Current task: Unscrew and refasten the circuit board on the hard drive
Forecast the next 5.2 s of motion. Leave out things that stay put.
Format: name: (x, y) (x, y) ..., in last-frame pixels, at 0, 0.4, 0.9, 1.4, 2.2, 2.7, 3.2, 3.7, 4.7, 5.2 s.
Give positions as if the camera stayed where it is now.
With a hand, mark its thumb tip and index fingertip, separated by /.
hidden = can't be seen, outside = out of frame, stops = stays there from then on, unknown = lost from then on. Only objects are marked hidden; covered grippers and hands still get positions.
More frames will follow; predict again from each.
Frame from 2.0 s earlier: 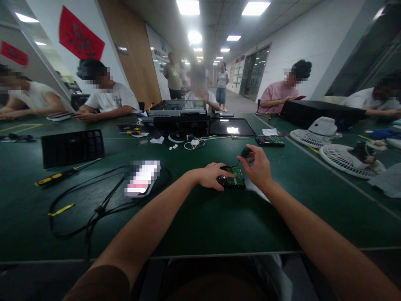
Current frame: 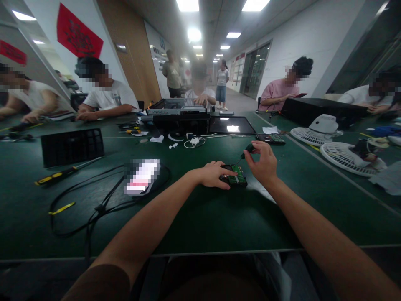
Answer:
small screwdriver with dark green handle: (246, 152) (246, 153) (244, 152) (243, 153) (242, 154) (241, 152) (239, 149) (239, 153) stops
left hand: (230, 190)/(237, 174) (230, 190)/(237, 174) (230, 189)/(237, 174) (230, 189)/(237, 174) (229, 190)/(237, 173) (227, 185)/(233, 163) (245, 148)/(249, 143) (240, 146)/(246, 141) (239, 145)/(245, 141) (240, 145)/(243, 143)
right hand: (247, 152)/(252, 146) (247, 154)/(251, 144) (243, 157)/(249, 142) (242, 156)/(247, 142) (240, 157)/(245, 143) (241, 157)/(246, 142) (239, 157)/(246, 142) (238, 159)/(238, 155) (236, 172)/(238, 167) (236, 174)/(238, 168)

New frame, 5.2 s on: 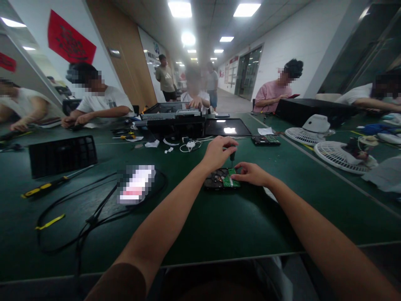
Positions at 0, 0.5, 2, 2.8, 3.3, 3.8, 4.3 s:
right hand: (232, 176)/(235, 170) (232, 176)/(234, 170) (232, 177)/(232, 166) (234, 163)/(234, 159) (233, 160)/(237, 159) (235, 160)/(235, 157) (234, 162)/(234, 158)

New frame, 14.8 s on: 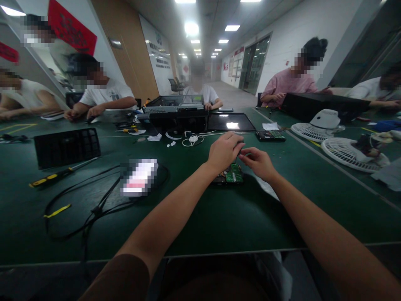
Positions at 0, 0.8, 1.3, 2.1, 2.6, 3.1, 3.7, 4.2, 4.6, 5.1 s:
left hand: (243, 144)/(244, 141) (237, 143)/(244, 140) (247, 150)/(247, 145) (245, 148)/(247, 143) (240, 144)/(244, 139) (244, 147)/(244, 143) (243, 146)/(246, 143) (246, 147)/(251, 144) (238, 143)/(244, 140) (248, 152)/(250, 146)

